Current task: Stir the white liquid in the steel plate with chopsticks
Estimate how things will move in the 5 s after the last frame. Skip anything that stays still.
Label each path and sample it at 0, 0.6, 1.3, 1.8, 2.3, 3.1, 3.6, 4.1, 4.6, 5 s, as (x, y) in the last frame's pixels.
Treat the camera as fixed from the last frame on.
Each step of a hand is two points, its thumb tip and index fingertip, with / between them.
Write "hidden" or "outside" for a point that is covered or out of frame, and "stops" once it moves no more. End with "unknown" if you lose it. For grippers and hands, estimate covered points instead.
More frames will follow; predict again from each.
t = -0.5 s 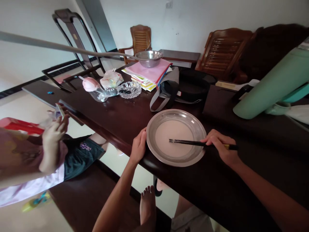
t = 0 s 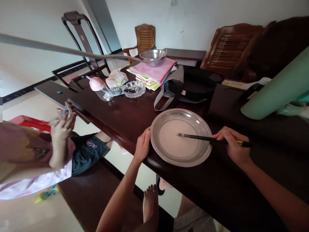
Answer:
pair of black chopsticks with gold bands: (213, 140) (211, 137) (216, 140) (205, 140) (213, 144) (208, 137) (208, 144) (212, 138) (206, 144) (207, 136)
right hand: (221, 133)/(217, 144) (220, 132)/(216, 142) (222, 131)/(218, 143) (214, 135)/(212, 144) (219, 133)/(216, 144) (217, 132)/(214, 142) (216, 134)/(213, 145) (220, 132)/(216, 143) (215, 135)/(212, 145) (216, 133)/(214, 142)

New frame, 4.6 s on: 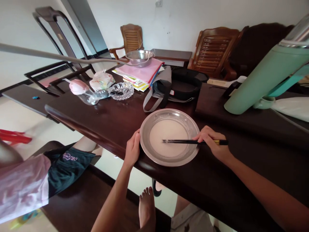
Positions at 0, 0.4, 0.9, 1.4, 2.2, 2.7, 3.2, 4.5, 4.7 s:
pair of black chopsticks with gold bands: (195, 142) (196, 134) (199, 141) (199, 134) (199, 141) (200, 135) (197, 142) (203, 141) (200, 135)
right hand: (203, 132)/(201, 142) (204, 130)/(202, 139) (205, 131)/(203, 141) (205, 129)/(204, 139) (205, 131)/(203, 140) (208, 128)/(205, 139) (204, 132)/(202, 143) (209, 129)/(207, 141) (207, 128)/(205, 138)

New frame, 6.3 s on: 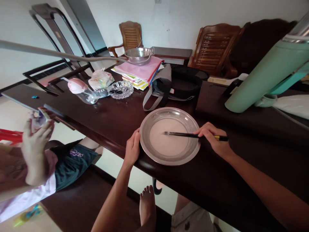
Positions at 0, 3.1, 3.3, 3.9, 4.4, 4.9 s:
pair of black chopsticks with gold bands: (196, 136) (201, 141) (202, 132) (198, 133) (202, 140) (202, 133)
left hand: (139, 132)/(144, 127) (124, 141)/(113, 130) (131, 127)/(132, 118) (139, 130)/(145, 125) stops

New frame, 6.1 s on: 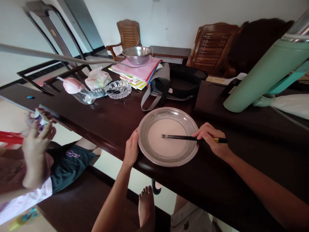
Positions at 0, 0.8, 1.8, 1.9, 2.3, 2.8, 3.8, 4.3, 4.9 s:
pair of black chopsticks with gold bands: (195, 138) (203, 135) (202, 141) (194, 140) (198, 135) (196, 143) (193, 141) (204, 137) (203, 134)

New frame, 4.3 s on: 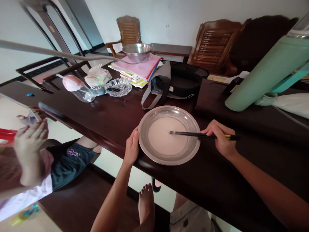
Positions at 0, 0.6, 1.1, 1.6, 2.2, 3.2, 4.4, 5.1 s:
pair of black chopsticks with gold bands: (204, 135) (202, 133) (193, 138) (202, 134) (200, 132) (202, 137) (203, 134) (199, 139)

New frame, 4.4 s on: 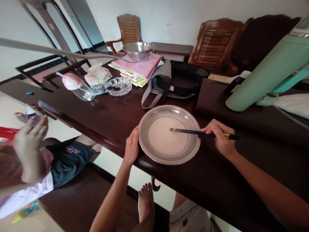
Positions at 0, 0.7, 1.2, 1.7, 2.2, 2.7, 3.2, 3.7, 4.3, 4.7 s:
pair of black chopsticks with gold bands: (203, 133) (199, 139) (199, 133) (193, 138) (203, 137) (196, 133) (197, 139) (201, 133) (199, 132) (203, 137)

